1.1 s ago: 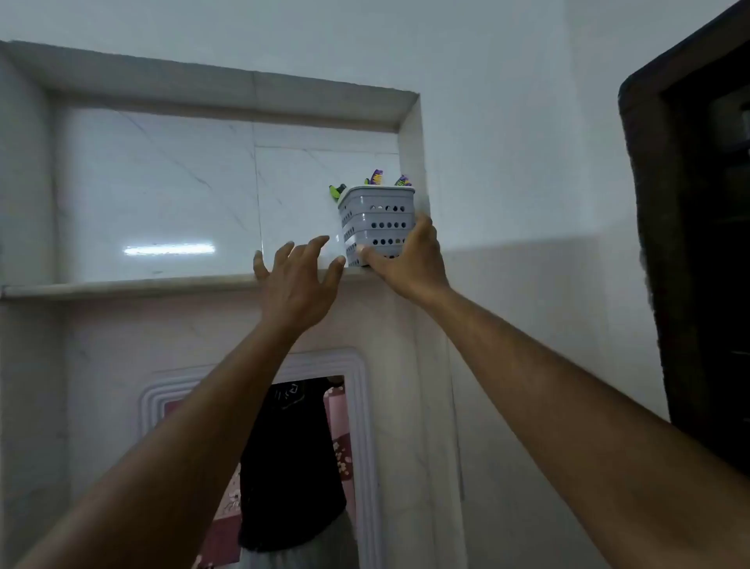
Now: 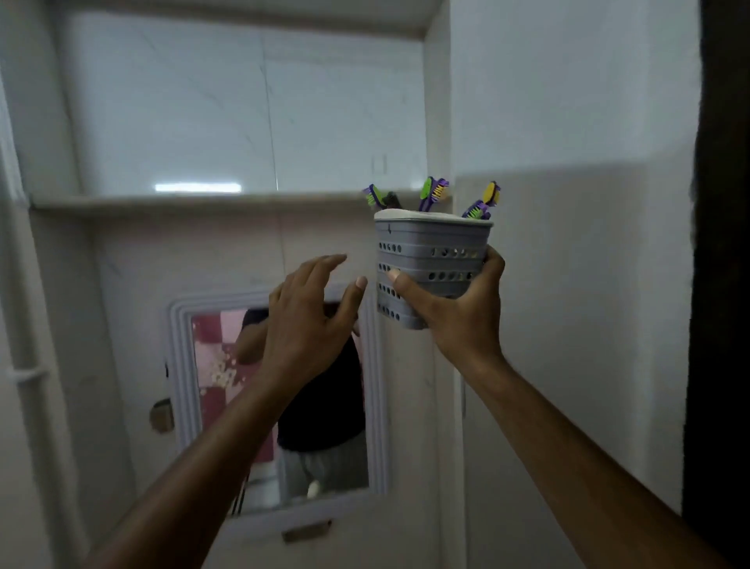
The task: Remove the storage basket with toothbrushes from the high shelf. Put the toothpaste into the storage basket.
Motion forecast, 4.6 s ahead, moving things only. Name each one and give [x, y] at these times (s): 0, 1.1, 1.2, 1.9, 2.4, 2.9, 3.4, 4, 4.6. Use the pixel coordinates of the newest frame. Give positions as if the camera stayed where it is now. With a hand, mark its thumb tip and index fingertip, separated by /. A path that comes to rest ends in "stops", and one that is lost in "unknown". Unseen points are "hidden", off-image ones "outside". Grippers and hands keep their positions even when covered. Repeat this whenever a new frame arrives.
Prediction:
gray perforated toothbrush basket: [430, 267] outside outside outside outside outside outside outside outside
left hand: [358, 284]/[343, 257] outside outside outside outside outside outside outside outside
right hand: [394, 276]/[464, 242] outside outside outside outside outside outside outside outside

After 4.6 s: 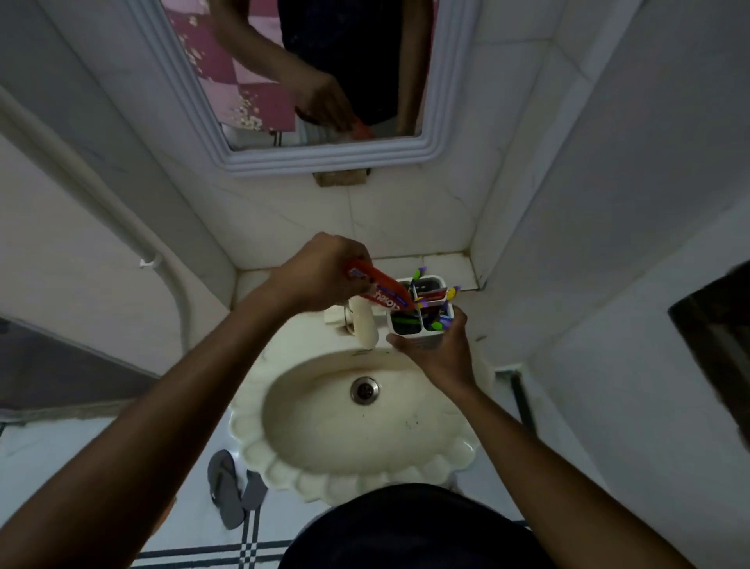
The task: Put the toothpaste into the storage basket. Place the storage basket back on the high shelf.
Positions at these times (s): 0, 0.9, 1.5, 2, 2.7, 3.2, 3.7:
gray perforated toothbrush basket: [421, 311] [417, 311] [487, 284] hidden hidden hidden hidden
red and purple toothpaste tube with white cap: [431, 294] [432, 288] [508, 213] hidden hidden hidden hidden
orange-red toothpaste tube: [377, 285] [407, 312] [467, 221] hidden hidden hidden hidden
left hand: [368, 284]/[367, 270] [383, 299]/[372, 279] [411, 275]/[385, 243] outside unknown
right hand: [387, 339]/[440, 302] [386, 333]/[441, 299] [454, 285]/[523, 241] unknown

